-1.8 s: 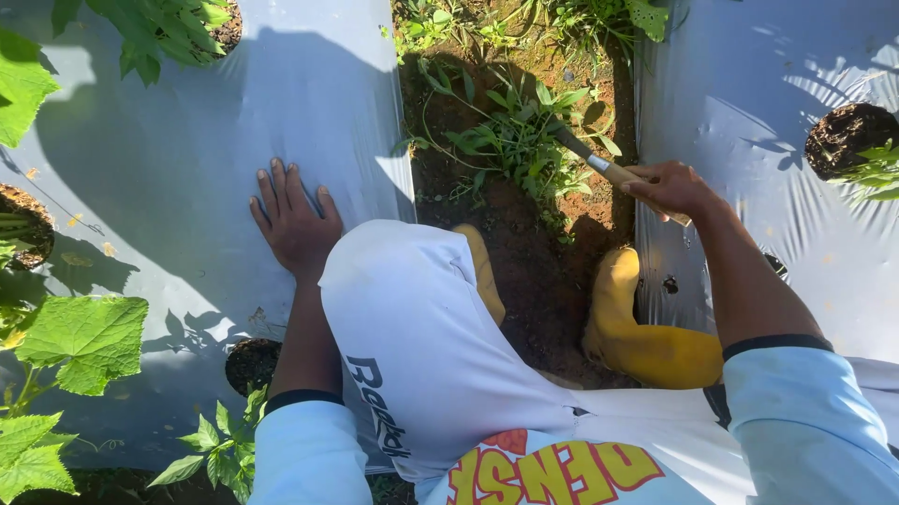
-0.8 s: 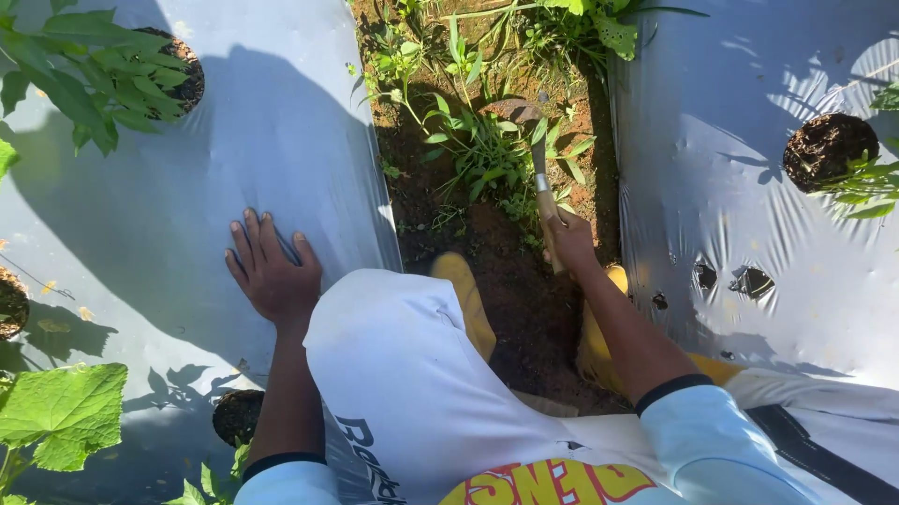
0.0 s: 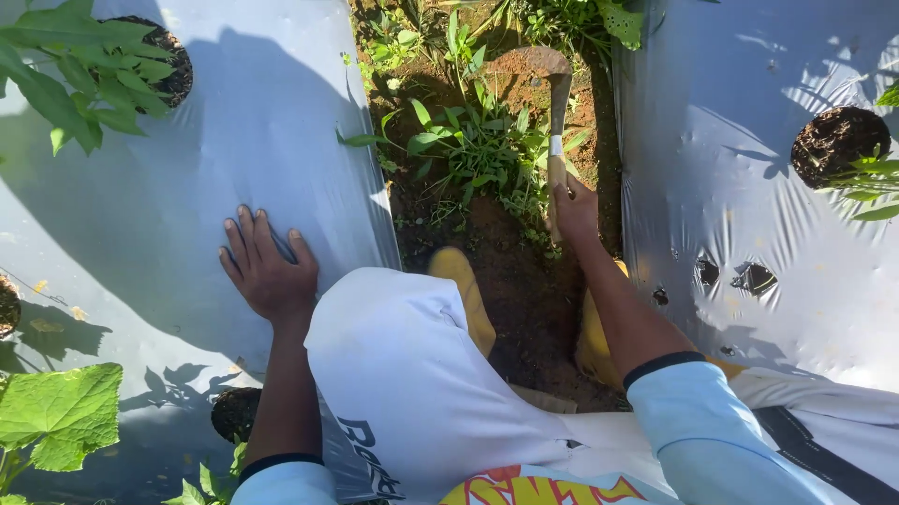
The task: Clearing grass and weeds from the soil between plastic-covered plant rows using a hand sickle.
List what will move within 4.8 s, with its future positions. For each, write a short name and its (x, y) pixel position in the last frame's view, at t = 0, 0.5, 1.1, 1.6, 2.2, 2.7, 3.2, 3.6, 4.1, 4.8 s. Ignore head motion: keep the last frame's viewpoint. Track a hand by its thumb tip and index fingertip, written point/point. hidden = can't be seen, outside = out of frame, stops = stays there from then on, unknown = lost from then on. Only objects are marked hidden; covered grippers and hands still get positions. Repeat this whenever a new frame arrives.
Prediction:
hand sickle with wooden handle: (556, 143) (531, 165) (483, 177) (474, 193) (460, 215) (469, 222) (472, 207) (470, 211) (494, 192) (495, 187)
right hand: (561, 183)/(569, 175) (549, 194)/(556, 181) (510, 213)/(512, 197) (487, 236)/(492, 226) (474, 247)/(479, 243) (483, 252)/(489, 247) (486, 245)/(490, 239) (484, 245)/(488, 238) (486, 225)/(501, 206) (401, 159)/(397, 158)

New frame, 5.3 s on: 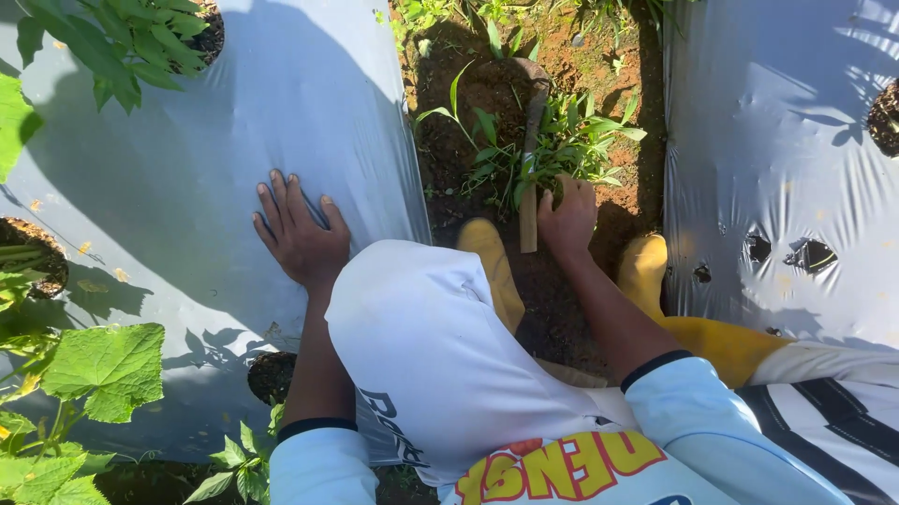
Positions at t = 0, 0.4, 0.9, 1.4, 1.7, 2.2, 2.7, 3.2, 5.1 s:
hand sickle with wooden handle: (528, 160) (531, 152) (563, 165) (572, 170) (641, 138) (599, 174) (601, 191) (592, 207) outside
bunch of cut green weeds: (563, 143) (563, 143) (563, 143) (569, 132) (577, 133) (550, 137) (550, 137) (554, 135) outside
left hand: (325, 201)/(294, 179) (325, 202)/(294, 180) (326, 196)/(296, 174) (324, 199)/(296, 174) (323, 203)/(294, 179) (325, 207)/(294, 185) (456, 199)/(421, 145) (549, 193)/(568, 152) outside
right hand: (546, 192)/(553, 180) (521, 199)/(555, 173) (599, 190)/(588, 159) (612, 202)/(597, 180) (645, 192)/(646, 167) (587, 212)/(599, 199) (595, 226)/(605, 209) (582, 245)/(597, 231) outside

